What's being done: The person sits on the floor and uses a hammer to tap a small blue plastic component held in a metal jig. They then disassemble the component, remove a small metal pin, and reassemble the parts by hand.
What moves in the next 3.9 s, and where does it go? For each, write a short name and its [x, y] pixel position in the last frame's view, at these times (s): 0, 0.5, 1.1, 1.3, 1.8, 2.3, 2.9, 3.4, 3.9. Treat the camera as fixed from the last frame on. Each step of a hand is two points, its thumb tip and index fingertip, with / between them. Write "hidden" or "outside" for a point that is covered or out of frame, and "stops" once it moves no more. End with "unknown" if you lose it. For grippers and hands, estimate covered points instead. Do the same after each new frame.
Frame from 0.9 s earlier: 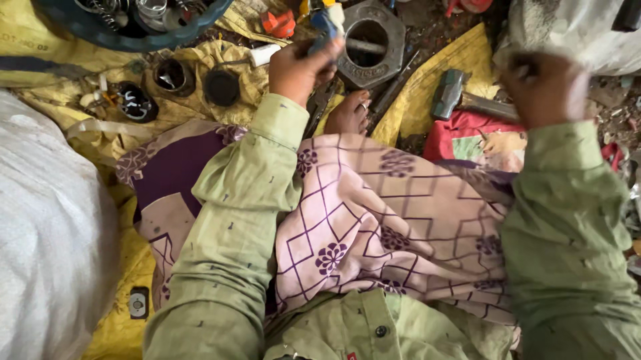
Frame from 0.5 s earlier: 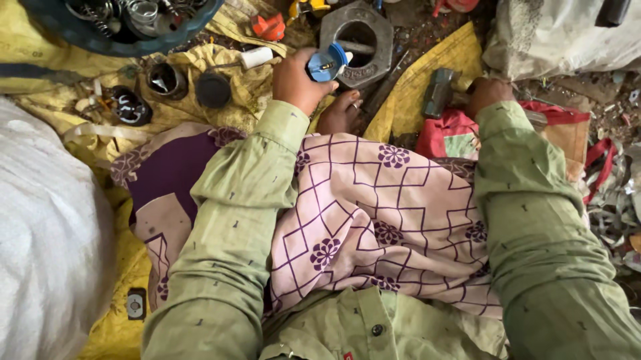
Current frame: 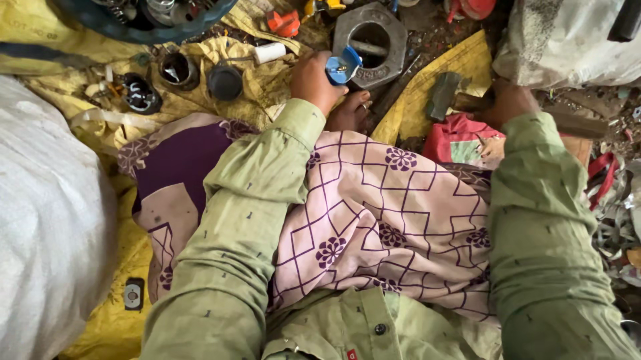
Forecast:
steel hammer with wooden handle: [457, 99] [441, 56] [385, 55] [393, 59] [366, 71] [367, 66] [385, 60] [428, 45] [375, 54]
left hand: [346, 89]/[333, 62] [346, 88]/[330, 64] [345, 87]/[327, 67] [341, 85]/[329, 69] [343, 91]/[331, 69] [347, 82]/[335, 47] [349, 83]/[329, 52] [348, 83]/[330, 60] [344, 83]/[327, 60]
right hand: [470, 116]/[491, 99] [447, 91]/[453, 97] [383, 91]/[407, 91] [382, 90]/[405, 85] [368, 100]/[392, 91] [370, 96]/[395, 91] [370, 89]/[393, 80] [396, 80]/[412, 75] [373, 85]/[395, 84]

